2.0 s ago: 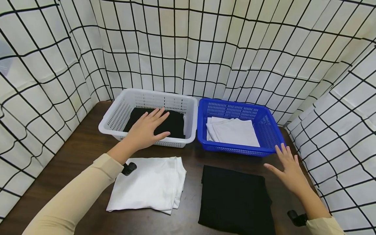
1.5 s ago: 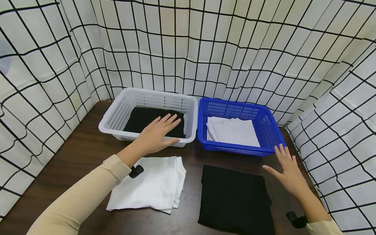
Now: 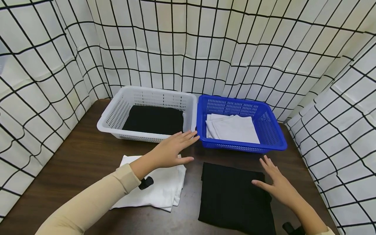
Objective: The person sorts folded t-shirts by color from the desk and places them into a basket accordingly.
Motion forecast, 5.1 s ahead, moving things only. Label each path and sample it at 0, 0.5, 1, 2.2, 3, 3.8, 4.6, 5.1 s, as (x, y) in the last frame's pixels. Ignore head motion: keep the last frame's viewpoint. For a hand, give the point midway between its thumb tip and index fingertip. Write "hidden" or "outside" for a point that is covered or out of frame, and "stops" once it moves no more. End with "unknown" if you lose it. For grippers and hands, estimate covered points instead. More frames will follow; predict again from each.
left hand: (189, 148) (193, 159) (195, 170) (196, 175) (198, 173) (199, 175) (200, 180) (200, 176)
right hand: (249, 168) (247, 175) (248, 181) (256, 183) (256, 185) (253, 189) (247, 187) (248, 186)

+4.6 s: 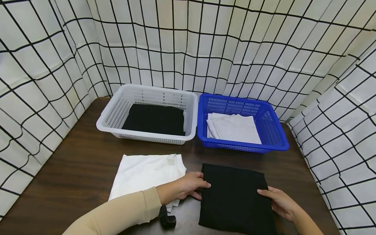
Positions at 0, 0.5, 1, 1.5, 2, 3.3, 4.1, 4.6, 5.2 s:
folded black t-shirt: (236, 197) (236, 195) (236, 189) (228, 183) (221, 177) (202, 152) (192, 139) (187, 131) (178, 121)
left hand: (201, 180) (200, 176) (201, 169) (192, 167) (183, 158) (167, 136) (157, 125) (153, 118) (146, 109)
right hand: (248, 188) (249, 187) (253, 183) (247, 179) (241, 170) (222, 143) (211, 131) (206, 124) (197, 114)

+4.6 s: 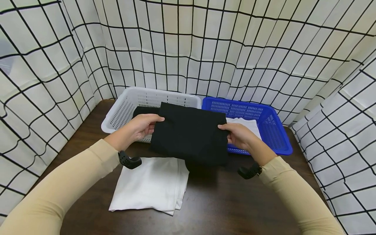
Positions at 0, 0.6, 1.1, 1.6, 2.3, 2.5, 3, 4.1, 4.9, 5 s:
folded black t-shirt: (190, 133) (182, 123) (173, 117) (169, 112) (164, 110) (163, 111) (162, 115) (161, 121) stops
left hand: (157, 120) (150, 111) (145, 107) (140, 101) (138, 97) (137, 98) (136, 105) (128, 109) (127, 124) (126, 126)
right hand: (210, 127) (201, 117) (195, 111) (189, 106) (182, 103) (181, 104) (180, 110) (181, 110) (184, 126) (186, 129)

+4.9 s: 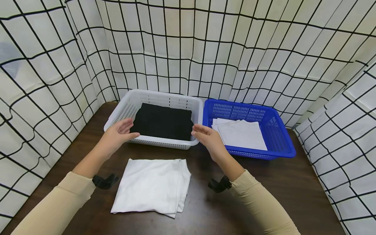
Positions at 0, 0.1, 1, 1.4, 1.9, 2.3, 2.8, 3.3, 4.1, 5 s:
left hand: (129, 126) (128, 128) (123, 149) (120, 158) (119, 166) (117, 171) (116, 175) (117, 174) (122, 177) (126, 178)
right hand: (186, 128) (188, 131) (196, 162) (193, 170) (192, 176) (191, 179) (187, 180) (184, 180) (171, 183) (171, 183)

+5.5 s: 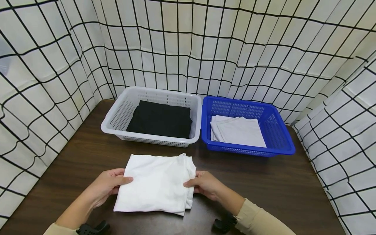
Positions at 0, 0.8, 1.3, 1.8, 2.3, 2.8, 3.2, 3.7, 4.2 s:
folded white t-shirt: (157, 183) (168, 174) (184, 157) (196, 143) (205, 134) (217, 124) (227, 119) (236, 118) (242, 123)
left hand: (128, 175) (137, 164) (152, 146) (165, 132) (175, 124) (187, 115) (197, 111) (205, 112) (212, 116)
right hand: (176, 180) (191, 172) (204, 155) (215, 142) (223, 133) (232, 122) (243, 117) (249, 114) (254, 116)

